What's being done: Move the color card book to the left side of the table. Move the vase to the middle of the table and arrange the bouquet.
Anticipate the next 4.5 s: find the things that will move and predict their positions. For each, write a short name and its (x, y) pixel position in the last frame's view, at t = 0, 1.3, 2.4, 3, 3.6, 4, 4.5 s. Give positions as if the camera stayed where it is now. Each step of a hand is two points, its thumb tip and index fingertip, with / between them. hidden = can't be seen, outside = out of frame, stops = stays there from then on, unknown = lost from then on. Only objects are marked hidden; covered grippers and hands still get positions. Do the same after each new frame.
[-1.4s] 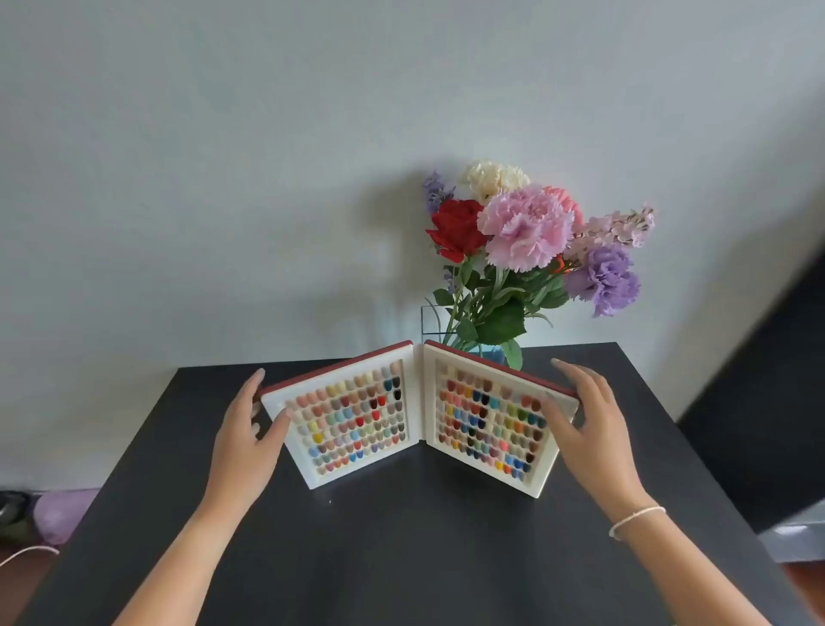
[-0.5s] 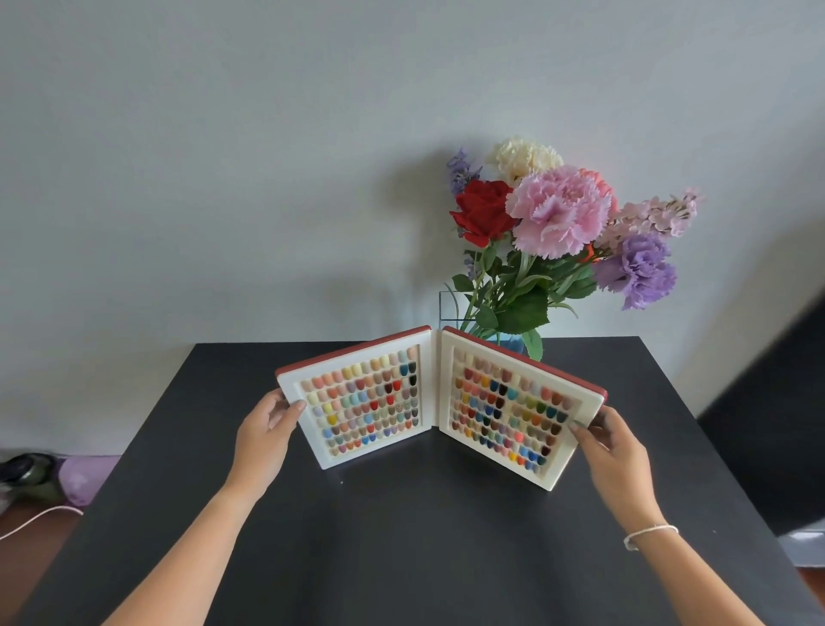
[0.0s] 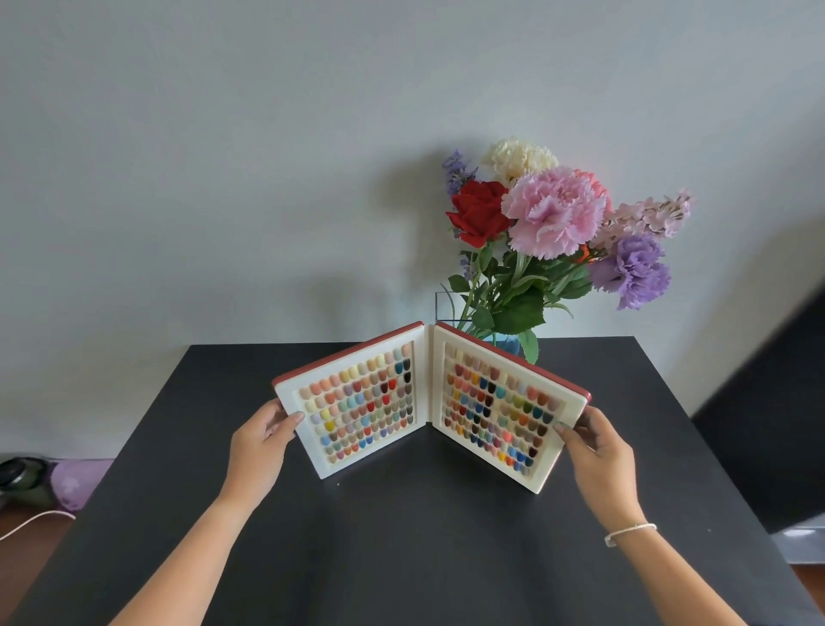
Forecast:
nail color card book: (429, 391) (248, 311) (255, 316) stops
left hand: (303, 418)/(302, 404) (135, 341)/(138, 338) (158, 379)/(149, 368) (343, 399)/(344, 381) (438, 379)/(436, 361) (455, 346)/(455, 327) (491, 376)/(487, 348)
right hand: (559, 430)/(560, 410) (319, 311)/(316, 299) (364, 353)/(371, 340) (505, 403)/(508, 391) (552, 394)/(554, 382) (538, 359)/(541, 347) (582, 374)/(584, 355)

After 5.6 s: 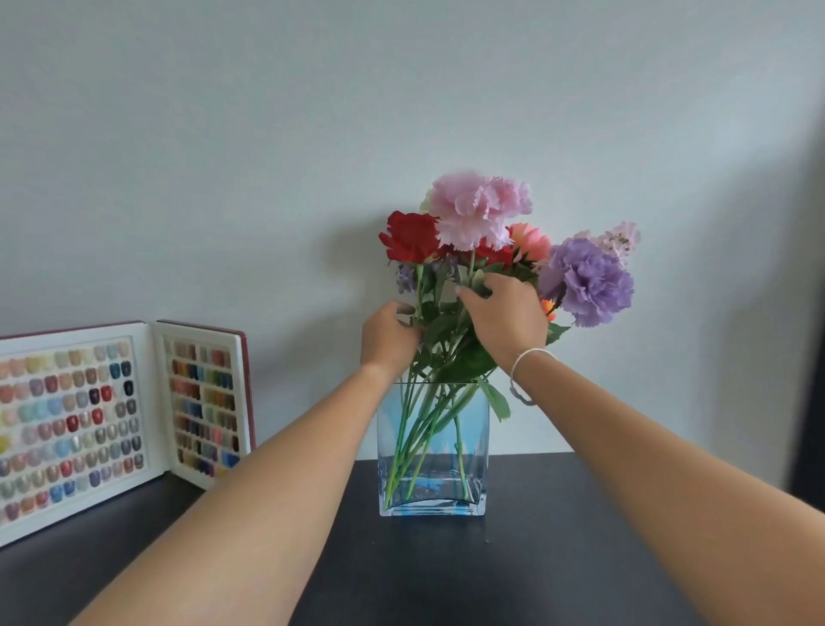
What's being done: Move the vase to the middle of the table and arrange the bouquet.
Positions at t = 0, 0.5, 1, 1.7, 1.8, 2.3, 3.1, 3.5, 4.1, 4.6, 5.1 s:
red rose: (411, 238) (275, 245) (262, 285) (269, 315) (270, 315) (271, 341) stops
large pink carnation: (476, 209) (384, 194) (336, 197) (310, 256) (308, 257) (291, 283) stops
white carnation: (440, 202) (440, 202) (440, 202) (440, 202) (440, 202) (440, 202) (432, 209) (426, 203) (388, 196) (377, 191) (365, 196)
left hand: (421, 323)/(411, 310) (345, 314)/(342, 312) (345, 344)/(340, 347) (361, 358)/(354, 361) (361, 358)/(356, 360) (366, 386)/(367, 388) (415, 329)/(410, 316) (395, 337)/(407, 342) (372, 336)/(386, 344) (381, 336)/(380, 358) (382, 340)/(371, 366)
right hand: (460, 281)/(470, 307) (404, 265)/(405, 276) (373, 263)/(381, 271) (354, 316)/(368, 325) (351, 316)/(367, 329) (486, 294)/(478, 290) (507, 352)/(511, 376) (504, 347)/(505, 365) (506, 349)/(498, 352) (515, 370)/(512, 378) (529, 316)/(522, 309)

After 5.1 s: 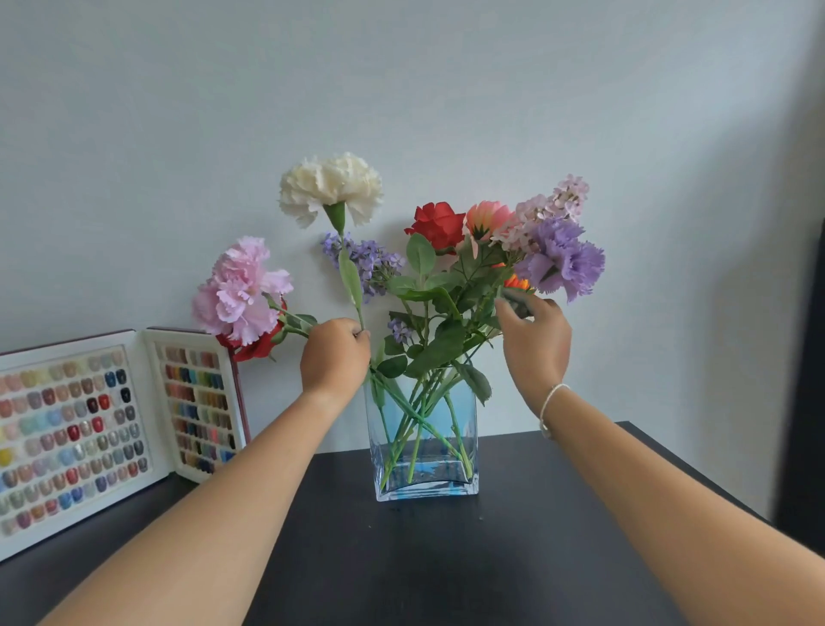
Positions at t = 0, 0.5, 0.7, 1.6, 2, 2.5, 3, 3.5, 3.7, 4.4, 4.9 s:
white carnation: (331, 190) (327, 197) (329, 191) (271, 220) stops
purple carnation: (561, 258) (544, 258) (522, 234) (557, 254) stops
pale pink blossom sprig: (543, 210) (522, 214) (483, 186) (512, 219) (532, 225) (524, 220) (524, 220) (524, 220) (519, 220) (512, 200) (526, 206)
left hand: (363, 331)/(353, 357) (354, 334)/(358, 333) (359, 329)/(363, 335) (450, 345)/(433, 330) (389, 353)/(400, 349) (398, 380)/(409, 373) (377, 389)/(389, 386) (387, 384)/(399, 356) (355, 366)/(373, 352) (338, 374)/(356, 361) (344, 378)/(359, 368)
right hand: (504, 297)/(498, 291) (473, 282)/(469, 286) (448, 265)/(450, 269) (473, 292)/(474, 295) (492, 303)/(490, 303) (432, 323)/(448, 302) (445, 361)/(432, 358) (441, 361)/(431, 354) (439, 367)/(435, 356) (484, 348)/(480, 343) (511, 363)/(504, 361)

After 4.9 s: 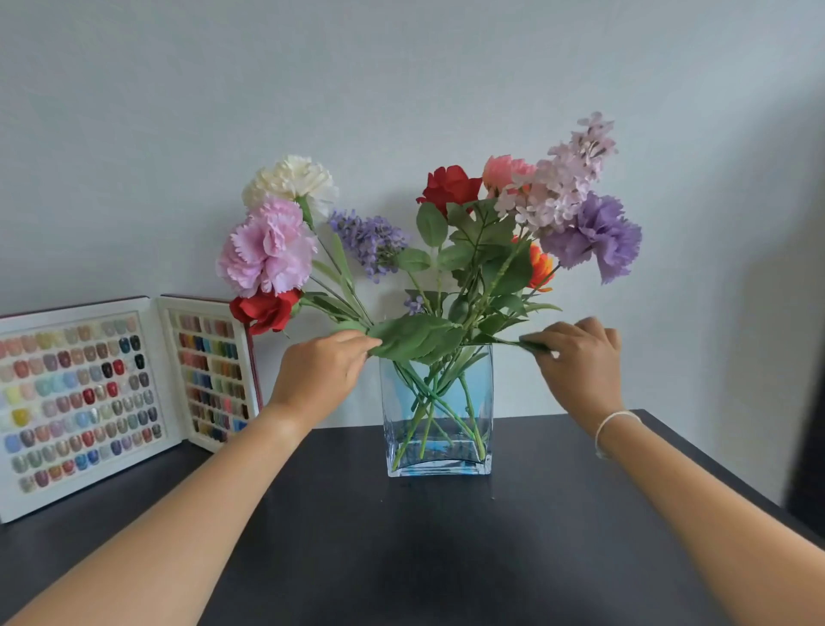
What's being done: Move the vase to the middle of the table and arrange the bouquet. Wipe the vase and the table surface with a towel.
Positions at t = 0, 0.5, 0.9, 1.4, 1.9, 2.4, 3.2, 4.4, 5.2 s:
dark blue towel: hidden hidden hidden hidden hidden outside outside outside (475, 609)
left hand: (362, 352)/(376, 343) (394, 341)/(389, 303) (410, 353)/(407, 341) (383, 339)/(382, 337) (389, 380)/(387, 360) (548, 557)/(547, 522) unknown
right hand: (533, 344)/(525, 341) (505, 371)/(511, 333) (483, 343)/(489, 312) (484, 340)/(483, 325) (530, 380)/(528, 363) (701, 533)/(682, 504) outside (607, 585)/(579, 558) (528, 551)/(503, 551)

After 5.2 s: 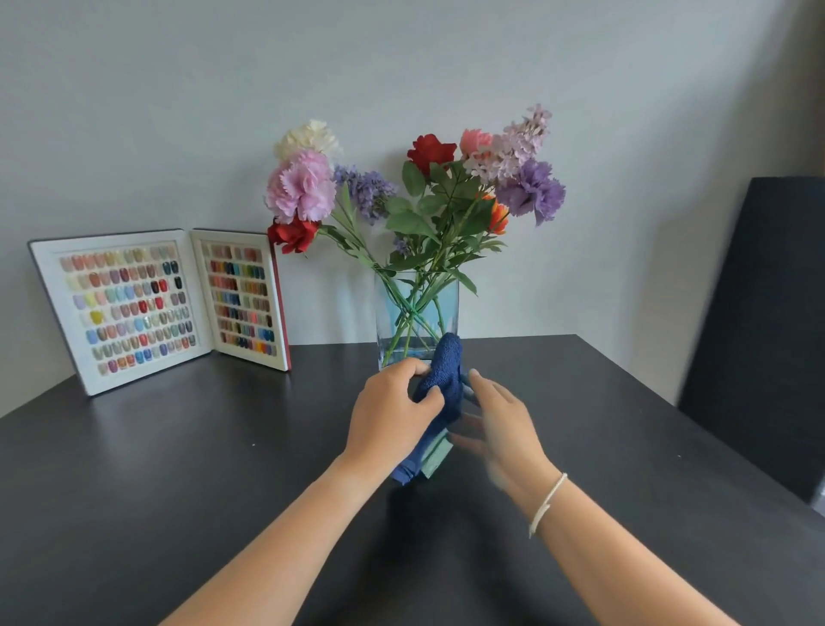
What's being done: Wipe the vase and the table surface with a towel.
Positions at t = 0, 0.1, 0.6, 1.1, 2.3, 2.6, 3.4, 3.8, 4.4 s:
dark blue towel: (436, 403) (440, 395) (455, 426) (467, 356) (415, 321) (416, 312) (407, 320) (409, 320) (441, 339)
left hand: (436, 385)/(438, 375) (449, 396)/(449, 379) (421, 387)/(449, 377) (361, 338)/(370, 326) (380, 308)/(383, 295) (389, 312)/(384, 291) (384, 313)/(382, 291) (386, 316)/(382, 292) (391, 317)/(382, 293)
right hand: (467, 372)/(453, 377) (472, 374)/(449, 375) (491, 380)/(473, 386) (478, 325)/(472, 314) (425, 330)/(409, 306) (417, 322)/(413, 298) (413, 333)/(400, 314) (415, 335)/(404, 314) (444, 347)/(427, 328)

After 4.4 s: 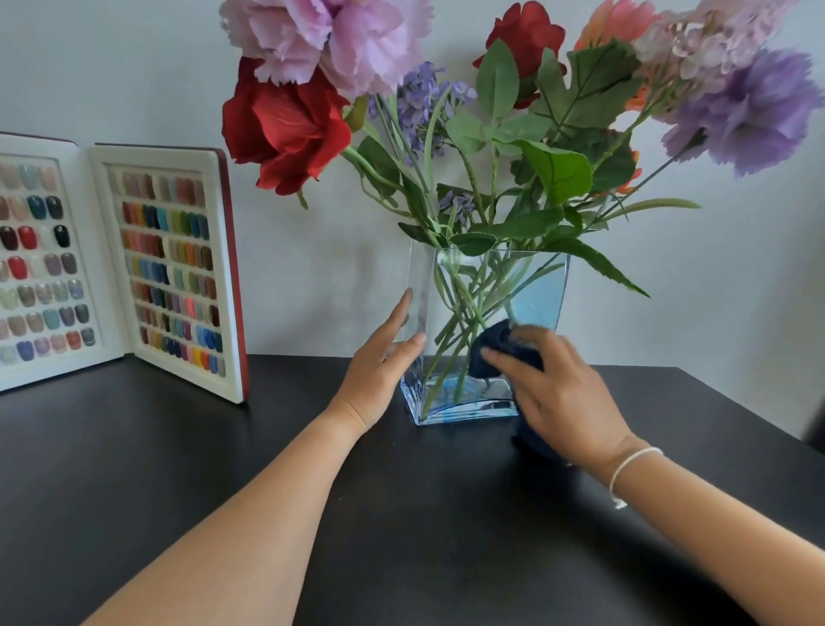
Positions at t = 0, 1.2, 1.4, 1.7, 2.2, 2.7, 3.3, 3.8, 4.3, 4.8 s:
dark blue towel: (512, 368) (557, 383) (577, 355) (554, 398) (554, 405) (467, 396) (496, 395) (464, 387) (437, 400) (519, 399)
left hand: (436, 326)/(420, 282) (451, 351)/(420, 285) (447, 354)/(422, 285) (447, 351)/(421, 285) (445, 351)/(420, 285) (448, 348)/(420, 282) stops
right hand: (517, 383)/(493, 349) (559, 350)/(548, 323) (578, 318)/(566, 294) (552, 389)/(535, 372) (546, 398)/(528, 385) (489, 418)/(464, 406) (521, 419)/(497, 409) (479, 411)/(460, 397) (456, 429)/(442, 418) (542, 425)/(523, 410)

